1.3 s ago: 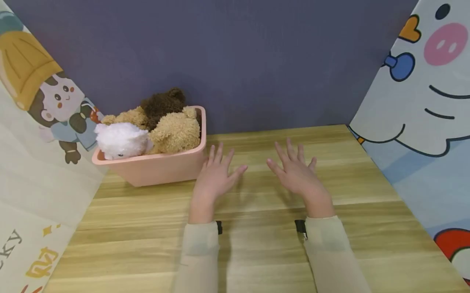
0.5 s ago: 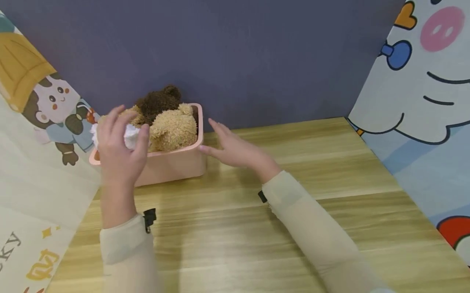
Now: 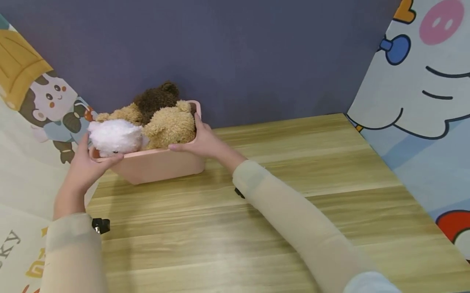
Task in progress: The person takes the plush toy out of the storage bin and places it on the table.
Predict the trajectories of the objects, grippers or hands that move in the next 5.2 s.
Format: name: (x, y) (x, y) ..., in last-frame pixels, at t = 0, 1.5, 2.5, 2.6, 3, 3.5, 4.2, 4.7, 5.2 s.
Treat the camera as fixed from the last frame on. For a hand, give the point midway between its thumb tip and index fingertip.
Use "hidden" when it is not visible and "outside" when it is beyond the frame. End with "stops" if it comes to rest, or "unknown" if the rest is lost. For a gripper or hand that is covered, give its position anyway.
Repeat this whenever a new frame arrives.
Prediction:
pink plastic storage bin: (153, 156) (160, 158) (192, 156) stops
tan teddy bear: (171, 129) (179, 130) (212, 129) (214, 129) (214, 128) (213, 128) (210, 129) (204, 128) (207, 123)
dark brown teddy bear: (156, 100) (163, 103) (186, 104) (187, 103) (181, 103) (168, 93) stops
white plush toy: (116, 138) (124, 139) (156, 136) stops
left hand: (105, 141) (113, 147) (146, 143) (148, 143) (150, 140) (150, 138) (149, 139) (148, 140) (153, 140)
right hand: (185, 128) (195, 131) (230, 129) (232, 129) (232, 128) (224, 118) (214, 126) (209, 122) (215, 116)

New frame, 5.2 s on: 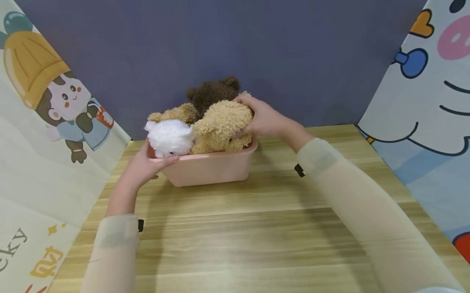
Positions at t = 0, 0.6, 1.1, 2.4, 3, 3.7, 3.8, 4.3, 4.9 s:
tan teddy bear: (222, 129) (235, 118) (243, 109) (299, 65) (297, 102) (282, 126) stops
right hand: (231, 121) (254, 105) (269, 93) (351, 31) (315, 74) (290, 108) (292, 108) (297, 103) (295, 79)

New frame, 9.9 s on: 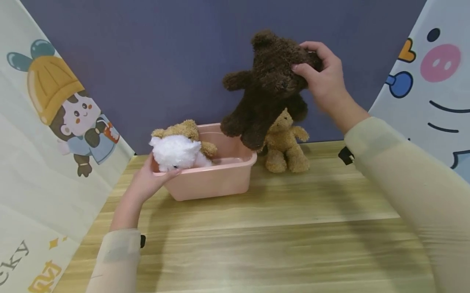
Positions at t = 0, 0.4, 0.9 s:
dark brown teddy bear: (268, 90) (298, 87) (321, 96)
right hand: (298, 55) (325, 51) (343, 61)

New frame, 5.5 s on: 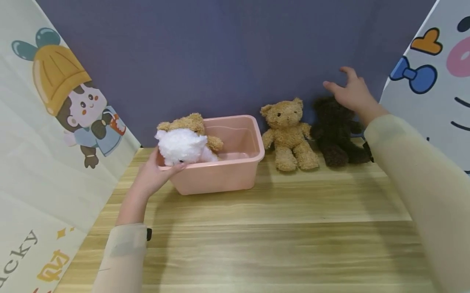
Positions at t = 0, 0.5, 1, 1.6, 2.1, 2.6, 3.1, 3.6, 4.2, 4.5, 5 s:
pink plastic storage bin: (214, 163) (214, 163) (214, 163) (214, 165) (213, 165) (214, 166) (214, 165) (213, 167) (210, 171) (206, 172) (210, 169)
white plush toy: (183, 147) (183, 147) (183, 147) (183, 147) (183, 147) (177, 147) (176, 148) (177, 147) (178, 146) (181, 144) (192, 137)
right hand: (338, 70) (277, 68) (229, 82) (192, 107) (175, 129) (172, 141) (173, 141) (173, 142) (175, 140) (182, 136) (198, 127)

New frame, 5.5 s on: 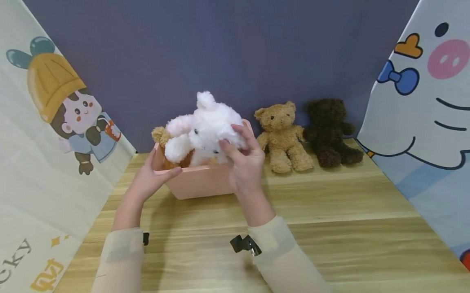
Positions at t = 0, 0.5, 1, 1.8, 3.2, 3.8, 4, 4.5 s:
white plush toy: (207, 133) (251, 131) (293, 130) (331, 141) (296, 175) (295, 173) stops
right hand: (229, 133) (288, 140) (340, 138) (369, 132) (305, 155) (302, 149) (304, 145) (303, 143)

